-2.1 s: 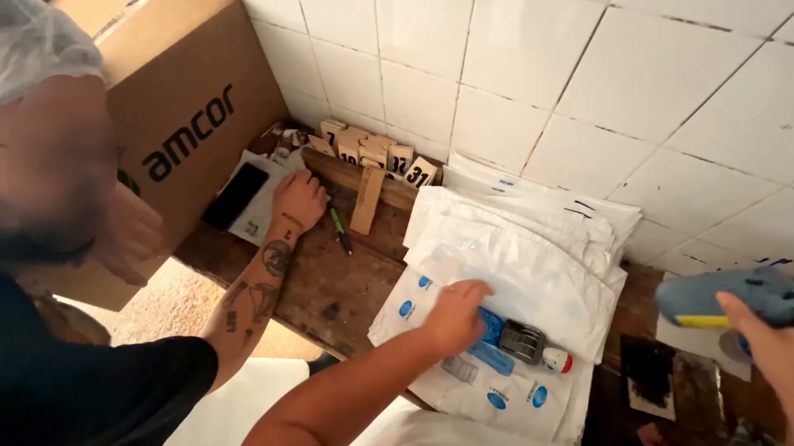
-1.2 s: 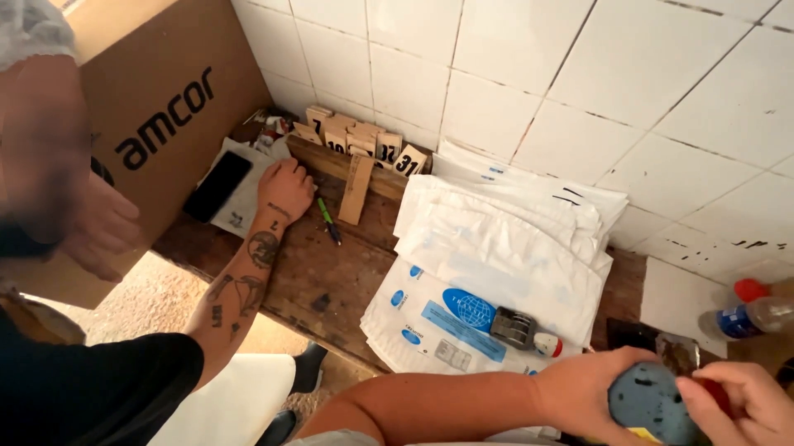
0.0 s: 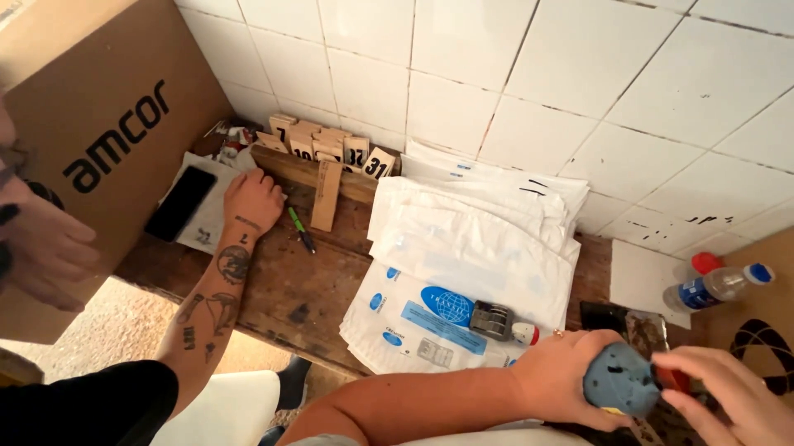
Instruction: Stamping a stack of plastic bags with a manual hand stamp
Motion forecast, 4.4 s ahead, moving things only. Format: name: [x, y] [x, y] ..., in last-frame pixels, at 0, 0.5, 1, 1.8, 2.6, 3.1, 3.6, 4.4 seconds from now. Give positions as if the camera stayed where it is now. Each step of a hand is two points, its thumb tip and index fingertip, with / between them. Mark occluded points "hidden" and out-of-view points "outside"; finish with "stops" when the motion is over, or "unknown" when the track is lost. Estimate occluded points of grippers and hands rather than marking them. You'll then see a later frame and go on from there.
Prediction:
blue-grey ink bottle with yellow label: [619, 380] [615, 383] [607, 381] [608, 378] [610, 372] stops
red bottle cap with applicator stick: [671, 375] [671, 384] [774, 399] [793, 399] hidden hidden outside outside
left hand: [626, 425]/[625, 342] [621, 423]/[620, 363] [611, 422]/[611, 345] [613, 418]/[609, 339] [613, 411]/[614, 335] [614, 405]/[611, 328] [616, 405]/[616, 339] [617, 407]/[615, 343]
right hand: [665, 391]/[653, 353] [668, 401]/[652, 366] [777, 418]/[759, 382] outside/[777, 382] unknown

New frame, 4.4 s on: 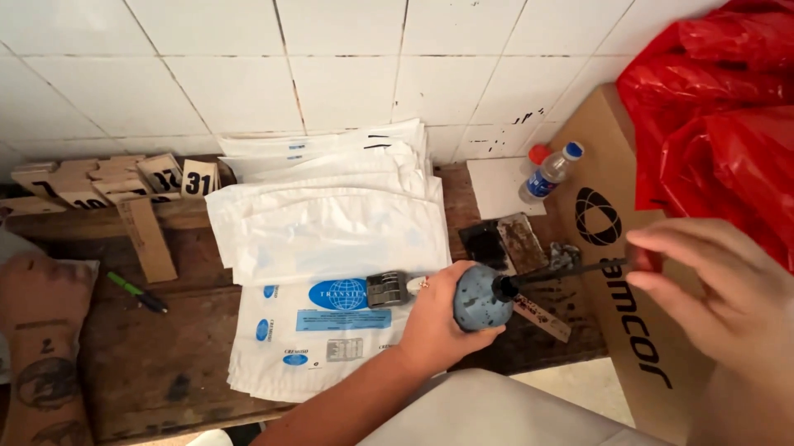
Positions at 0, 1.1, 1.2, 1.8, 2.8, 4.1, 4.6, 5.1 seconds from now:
red bottle cap with applicator stick: [643, 259] [625, 266] [634, 265] [616, 276] [642, 280] [627, 276] [637, 271] [640, 272]
right hand: [633, 282]/[637, 231] [612, 286]/[614, 250] [622, 283]/[625, 247] [609, 297]/[607, 254] [632, 290]/[640, 257] [614, 293]/[620, 257] [625, 285]/[630, 252] [626, 282]/[635, 253]

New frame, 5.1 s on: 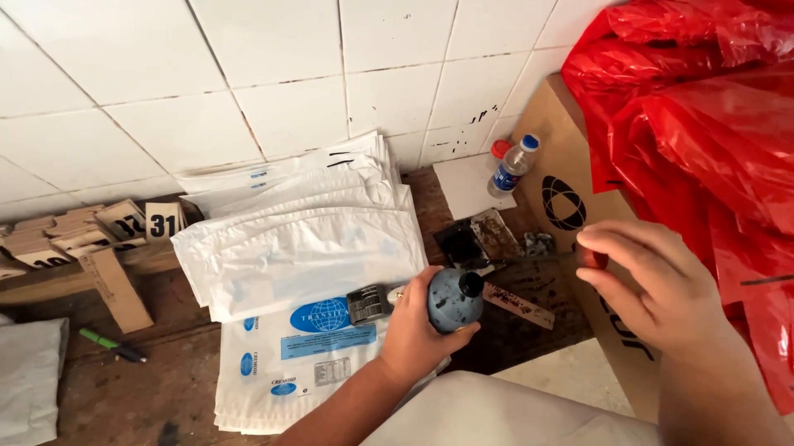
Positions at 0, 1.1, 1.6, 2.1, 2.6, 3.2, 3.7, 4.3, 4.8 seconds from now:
blue-grey ink bottle with yellow label: [454, 301] [474, 333] [477, 334] [476, 333] [469, 324] [458, 314] stops
red bottle cap with applicator stick: [593, 256] [498, 217] [495, 220] [507, 214] [554, 200] [548, 280] [488, 301] stops
left hand: [474, 328]/[440, 271] [488, 368]/[472, 297] [490, 369]/[471, 297] [489, 368]/[472, 299] [484, 357]/[459, 291] [477, 342]/[446, 283] [475, 345]/[447, 286] [468, 343]/[446, 285] [462, 346]/[446, 285]
right hand: [582, 268]/[585, 239] [494, 223]/[490, 208] [491, 228]/[487, 211] [505, 221]/[499, 204] [547, 210]/[547, 189] [546, 302]/[538, 265] [496, 310]/[475, 300] [482, 314]/[491, 297] [482, 323]/[491, 303]

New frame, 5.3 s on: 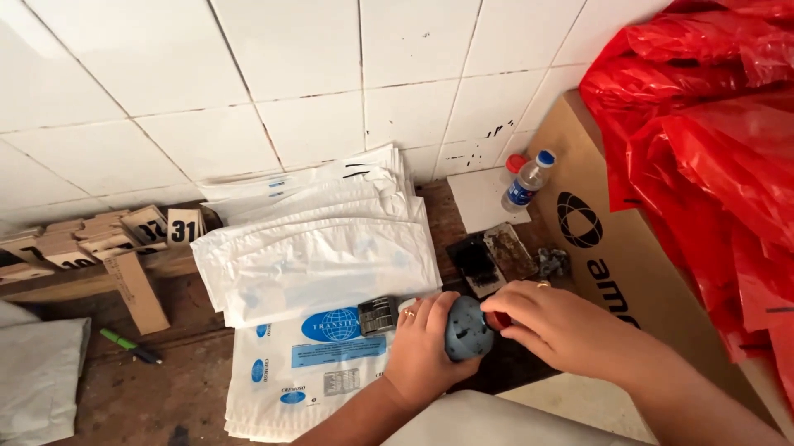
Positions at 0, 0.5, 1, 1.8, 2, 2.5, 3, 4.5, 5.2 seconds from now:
blue-grey ink bottle with yellow label: [468, 330] [465, 324] [478, 192] [486, 177] stops
red bottle cap with applicator stick: [498, 317] [487, 309] [497, 167] [501, 146] stops
metal hand stamp with red-topped handle: [386, 315] [386, 315] [386, 315] [386, 314] [418, 298] [500, 238] [478, 237] [413, 299] [351, 340]
left hand: [478, 355]/[457, 296] [476, 350]/[446, 293] [404, 349]/[382, 310] [369, 368]/[352, 336] [371, 370]/[353, 334] [371, 368]/[353, 334] [369, 368]/[353, 335] [385, 353]/[385, 318] [375, 373]/[366, 310]
right hand: [504, 330]/[487, 320] [465, 364]/[462, 289] [473, 203]/[495, 165] [411, 322]/[410, 317] [433, 313]/[434, 288] [498, 231]/[505, 216] [477, 241]/[483, 220] [429, 276]/[429, 272] [352, 350]/[359, 321]

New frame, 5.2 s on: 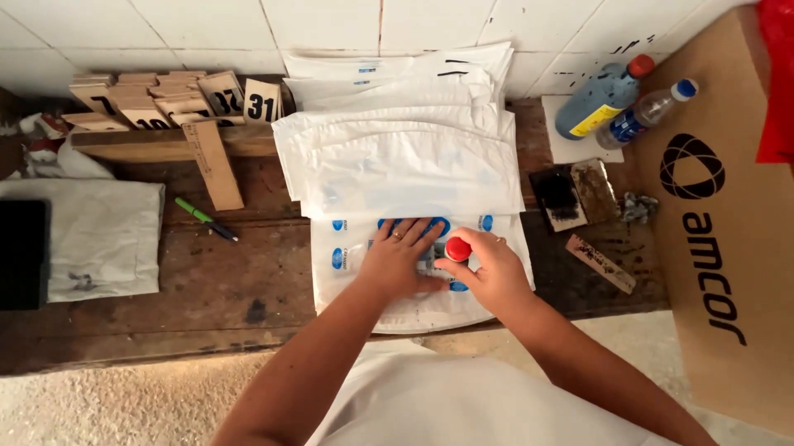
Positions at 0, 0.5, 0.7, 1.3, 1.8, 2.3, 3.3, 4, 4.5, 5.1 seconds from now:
metal hand stamp with red-topped handle: [449, 251] [444, 261] [474, 246] [560, 270] [562, 282] [554, 294] [474, 267] [554, 276] [564, 287] [462, 271]
left hand: [439, 287]/[442, 225] [441, 285]/[440, 225] [441, 287]/[438, 222] [416, 332]/[416, 318] [426, 292]/[397, 290] [427, 293]/[399, 288] [416, 292]/[414, 286] [428, 329]/[438, 303] [417, 286]/[420, 278] [420, 277]/[421, 271]
right hand: [438, 262]/[451, 235] [435, 267]/[448, 244] [468, 254]/[491, 226] [580, 270]/[600, 255] [587, 285]/[598, 261] [595, 275]/[561, 265] [475, 275]/[488, 253] [580, 273]/[586, 258] [583, 284]/[595, 262] [447, 279]/[462, 252]

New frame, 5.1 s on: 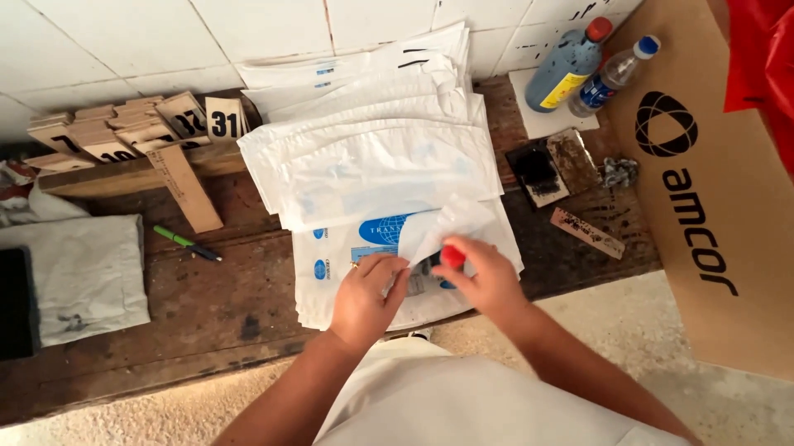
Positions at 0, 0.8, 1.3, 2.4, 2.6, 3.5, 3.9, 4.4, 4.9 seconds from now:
metal hand stamp with red-topped handle: [447, 261] [553, 254] [458, 245] [558, 151] [544, 150] [556, 186] [559, 197] [477, 235] [444, 238]
left hand: [405, 273]/[406, 267] [411, 304]/[415, 286] [392, 259]/[388, 256] [393, 262]/[391, 258] [391, 261]/[387, 253] [426, 295]/[425, 280] [426, 274]/[420, 271] [418, 232]/[408, 234] [412, 236]/[406, 236]
right hand: [433, 271]/[443, 243] [579, 250]/[584, 230] [449, 255]/[459, 228] [562, 149]/[571, 125] [544, 150]/[553, 129] [578, 178]/[582, 156] [582, 188]/[584, 167] [469, 246]/[480, 210] [433, 250]/[440, 222]

